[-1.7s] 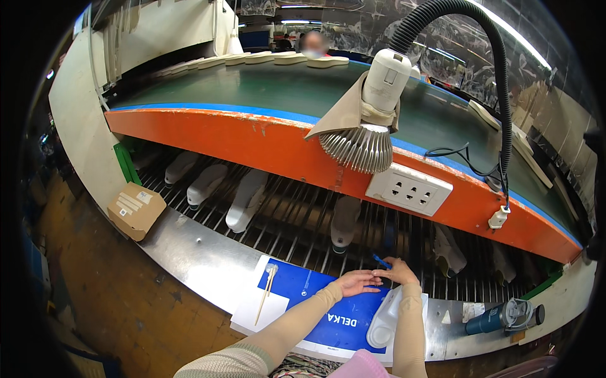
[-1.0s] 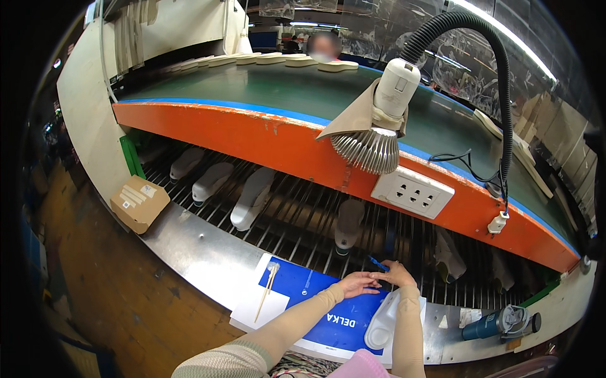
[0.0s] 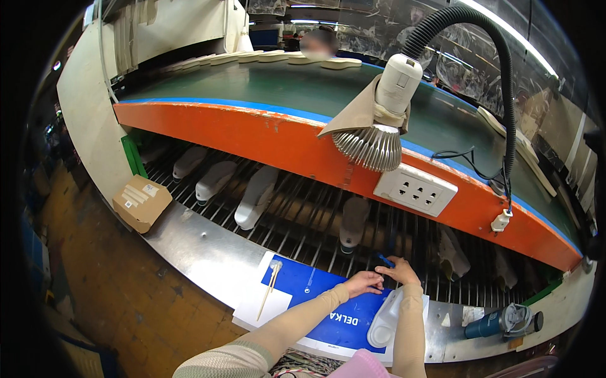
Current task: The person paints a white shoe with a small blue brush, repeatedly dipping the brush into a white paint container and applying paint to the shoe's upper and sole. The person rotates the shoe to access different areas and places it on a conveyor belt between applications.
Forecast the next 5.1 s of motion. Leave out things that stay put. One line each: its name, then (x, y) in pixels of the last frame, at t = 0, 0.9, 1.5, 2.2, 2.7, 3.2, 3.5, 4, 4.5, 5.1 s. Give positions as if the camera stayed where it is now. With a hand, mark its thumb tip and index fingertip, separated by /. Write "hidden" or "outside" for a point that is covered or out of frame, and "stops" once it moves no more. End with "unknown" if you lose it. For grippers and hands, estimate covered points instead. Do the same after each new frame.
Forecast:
white sneaker: (256, 198) (258, 195) (240, 202) (288, 271) (293, 290) (269, 261) (290, 263) (263, 259) (332, 296) (354, 295)
small blue brush: (387, 261) (396, 258) (393, 257) (353, 308) (401, 329) (393, 342) (393, 342) (390, 345) (395, 328) (388, 274)
left hand: (380, 280)/(383, 281) (272, 213)/(251, 185) (235, 204)/(232, 192) (264, 273)/(295, 244) (258, 282)/(284, 260) (223, 269)/(261, 246) (238, 278)/(273, 253) (247, 282)/(251, 253) (316, 289)/(320, 271) (335, 300)/(341, 289)
right hand: (375, 270)/(388, 259) (392, 261)/(398, 255) (390, 258)/(397, 254) (334, 311)/(325, 296) (390, 337)/(391, 327) (394, 348)/(397, 341) (392, 348)/(395, 344) (389, 347)/(393, 347) (400, 330)/(394, 328) (386, 278)/(392, 269)

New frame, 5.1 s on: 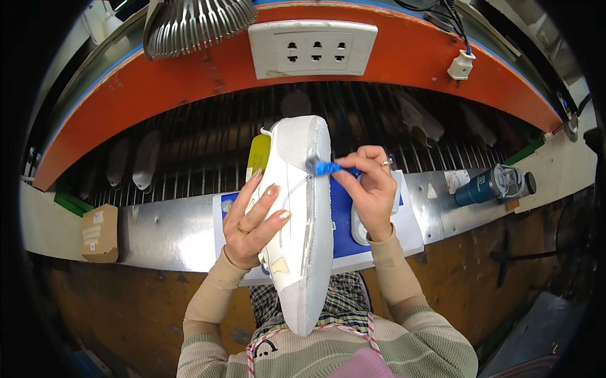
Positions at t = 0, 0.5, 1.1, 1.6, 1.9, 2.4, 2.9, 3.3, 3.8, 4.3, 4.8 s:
white sneaker: (297, 217) (290, 212) (295, 214) (293, 215) (290, 215) (290, 208) (290, 210) (291, 213) (288, 210) (293, 206) (288, 200)
small blue brush: (336, 169) (337, 177) (358, 152) (357, 144) (350, 167) (341, 200) (342, 185) (346, 173) (341, 200) (343, 205) (337, 169)
left hand: (290, 224)/(286, 212) (285, 220)/(289, 214) (289, 230)/(299, 228) (288, 232)/(297, 231) (286, 230)/(293, 230) (285, 216)/(289, 207) (289, 219)/(294, 210) (288, 223)/(294, 215) (285, 218)/(289, 210) (289, 211)/(288, 198) (286, 202)/(284, 190)
right hand: (337, 174)/(339, 162) (340, 192)/(343, 179) (362, 163)/(369, 151) (362, 155)/(367, 142) (359, 175)/(362, 161) (344, 219)/(341, 210) (349, 199)/(355, 189) (356, 185)/(363, 173) (352, 204)/(355, 193) (343, 218)/(348, 203) (342, 188)/(345, 177)

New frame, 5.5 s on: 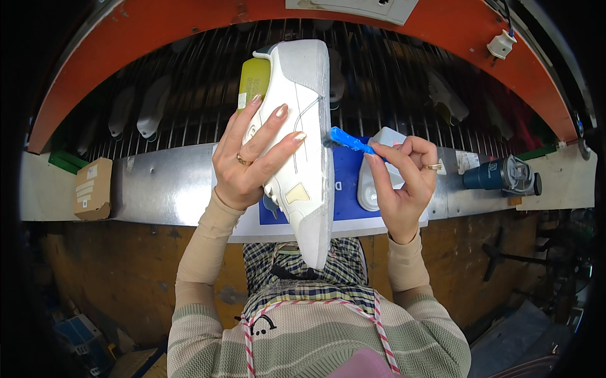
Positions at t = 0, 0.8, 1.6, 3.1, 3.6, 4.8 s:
white sneaker: (296, 146) (295, 146) (283, 146) (300, 140) (297, 150) (296, 154)
small blue brush: (357, 145) (356, 188) (400, 196) (356, 186) (351, 164) (356, 198)
left hand: (295, 153)/(301, 136) (292, 148)/(299, 130) (272, 134)/(277, 110) (287, 130)/(296, 104) (284, 140)/(295, 117) (276, 150)/(289, 113)
right hand: (369, 158)/(376, 146) (370, 191)/(372, 178) (403, 201)/(407, 198) (362, 198)/(369, 187) (360, 176)/(366, 166) (365, 199)/(372, 183)

